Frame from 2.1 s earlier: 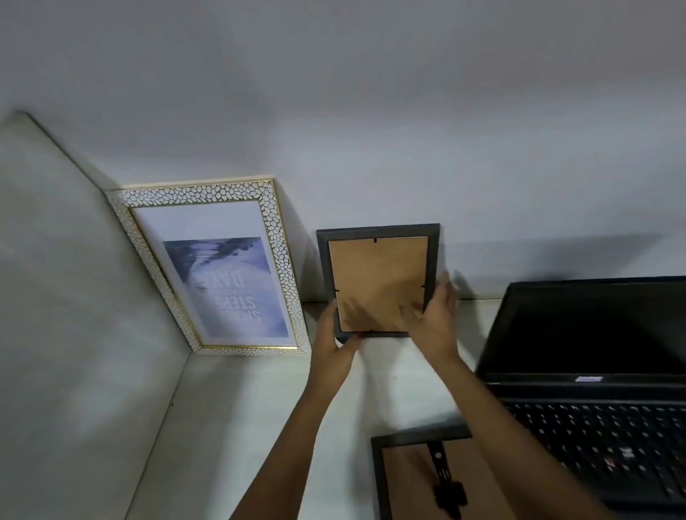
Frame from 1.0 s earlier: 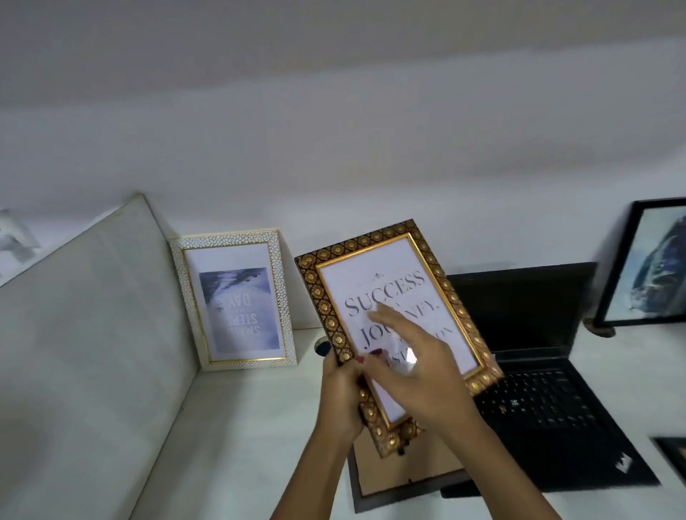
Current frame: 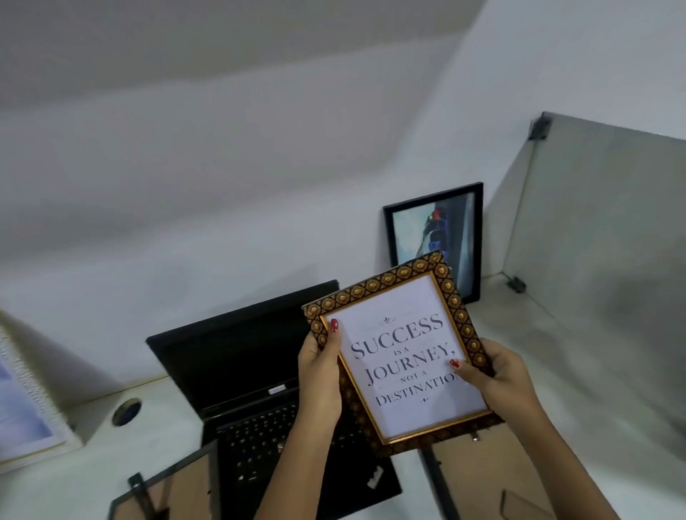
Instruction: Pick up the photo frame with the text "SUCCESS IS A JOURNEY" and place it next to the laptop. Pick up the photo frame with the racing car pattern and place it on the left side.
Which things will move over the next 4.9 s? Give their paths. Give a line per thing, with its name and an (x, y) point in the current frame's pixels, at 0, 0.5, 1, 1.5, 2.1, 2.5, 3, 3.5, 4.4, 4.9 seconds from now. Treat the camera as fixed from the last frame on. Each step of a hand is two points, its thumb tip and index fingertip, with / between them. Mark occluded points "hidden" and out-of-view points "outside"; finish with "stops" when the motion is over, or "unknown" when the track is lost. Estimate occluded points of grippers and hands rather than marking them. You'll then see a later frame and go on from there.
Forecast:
ornate gold "Success is a Journey" frame: (402, 354) (409, 310) (401, 310) (384, 283) (389, 292) (383, 289) (383, 276) stops
black racing car photo frame: (436, 238) (436, 238) (443, 242) (484, 237) (513, 244) (510, 252) (507, 261) (469, 231) (41, 459) outside
left hand: (342, 322)/(348, 314) (380, 287)/(377, 280) (373, 290)/(375, 283) (358, 263)/(361, 259) (361, 265)/(356, 266) (355, 263)/(350, 269) (410, 283)/(373, 270) (435, 325)/(433, 322) outside outside
right hand: (448, 357)/(451, 350) (477, 272)/(482, 265) (470, 262)/(480, 256) (521, 258)/(539, 248) (547, 270)/(564, 267) (536, 280)/(551, 273) (543, 291)/(563, 289) (490, 300)/(495, 296) (36, 462)/(39, 391) outside

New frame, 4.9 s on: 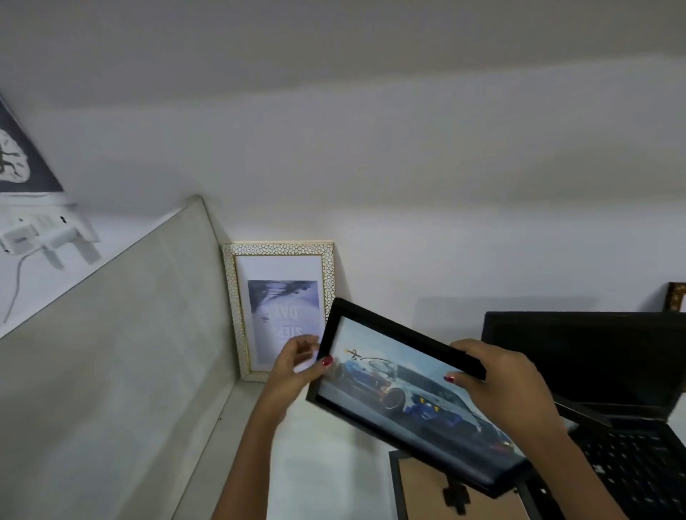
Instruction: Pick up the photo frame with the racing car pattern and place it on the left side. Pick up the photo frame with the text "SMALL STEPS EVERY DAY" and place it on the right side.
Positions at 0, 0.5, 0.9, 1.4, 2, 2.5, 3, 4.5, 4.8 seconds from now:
black racing car photo frame: (423, 399) (408, 384) (403, 389) (436, 376) (377, 345) (359, 343) (363, 334) hidden hidden
white and gold "Small Steps Every Day" frame: (281, 309) (281, 309) (282, 307) (266, 325) (266, 368) (271, 354) (272, 347) (445, 382) (550, 383)
left hand: (331, 363)/(322, 344) (303, 261)/(299, 248) (317, 260)/(301, 247) (292, 291)/(279, 286) (285, 345)/(275, 329) (306, 330)/(290, 324) (306, 329)/(293, 318) (315, 305)/(309, 304) (391, 328)/(383, 326)
right hand: (446, 374)/(444, 352) (409, 343)/(407, 324) (406, 347)/(403, 330) (442, 340)/(444, 323) (364, 311)/(367, 294) (351, 311)/(352, 300) (354, 293)/(360, 291) (558, 471)/(579, 420) outside

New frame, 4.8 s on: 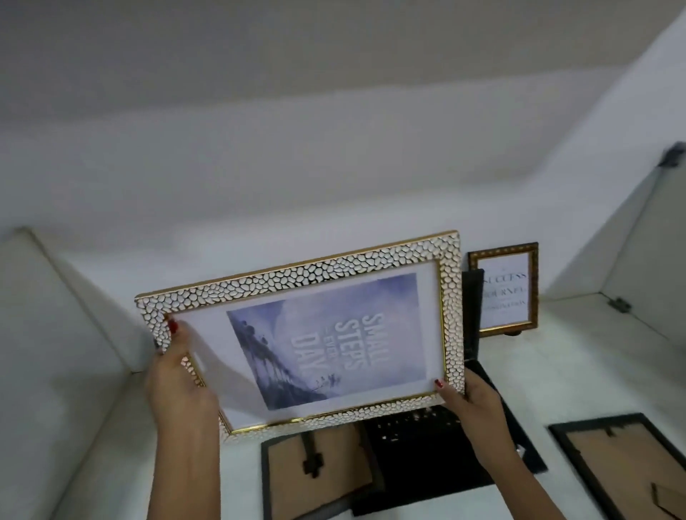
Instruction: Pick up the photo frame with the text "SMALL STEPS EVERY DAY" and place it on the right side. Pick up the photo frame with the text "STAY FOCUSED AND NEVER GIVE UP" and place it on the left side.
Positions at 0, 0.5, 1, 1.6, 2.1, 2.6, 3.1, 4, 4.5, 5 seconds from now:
white and gold "Small Steps Every Day" frame: (316, 338) (560, 295) (619, 290) (599, 278) (585, 272) (593, 260) stops
brown "Stay Focused and Never Give Up" frame: (630, 472) (630, 472) (630, 472) (630, 472) (630, 472) (630, 472) (623, 506) (617, 457) (525, 456) (384, 433)
left hand: (187, 318)/(193, 320) (457, 328)/(456, 328) (582, 268)/(582, 264) (584, 244)/(575, 247) (572, 235)/(556, 242) (595, 284)/(569, 264) (607, 428)/(596, 424) (602, 426)/(598, 447) unknown
right hand: (431, 382)/(432, 365) outside outside (629, 281)/(653, 248) (604, 296)/(616, 259) (611, 301)/(619, 265) outside/(667, 440) outside (572, 447)/(564, 383) (427, 402)/(430, 378)

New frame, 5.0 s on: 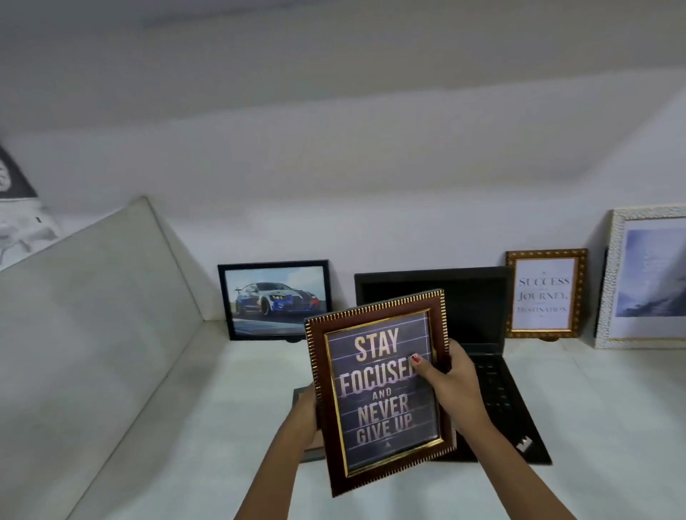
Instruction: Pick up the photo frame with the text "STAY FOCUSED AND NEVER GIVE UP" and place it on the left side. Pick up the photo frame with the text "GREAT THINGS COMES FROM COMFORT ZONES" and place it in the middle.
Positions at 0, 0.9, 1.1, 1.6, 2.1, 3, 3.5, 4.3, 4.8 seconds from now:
brown "Stay Focused and Never Give Up" frame: (381, 388) (262, 371) (253, 373) (240, 390) (237, 386) (237, 386) (237, 386) (237, 386) hidden
patterned brown "Great Things Comfort Zones" frame: (307, 429) (307, 429) (307, 429) (307, 429) (307, 429) (359, 444) (442, 402) (647, 412) (683, 404)
left hand: (337, 373)/(352, 389) (210, 343)/(241, 345) (210, 343)/(231, 342) (197, 360)/(222, 356) (179, 402)/(190, 402) (315, 421)/(316, 436) (398, 366)/(403, 380) (586, 387)/(600, 414) (637, 359)/(619, 351)
right hand: (410, 358)/(420, 343) (273, 334)/(278, 325) (264, 329)/(268, 323) (254, 339)/(261, 331) (283, 370)/(297, 336) (339, 409)/(338, 396) (440, 372)/(442, 347) outside outside

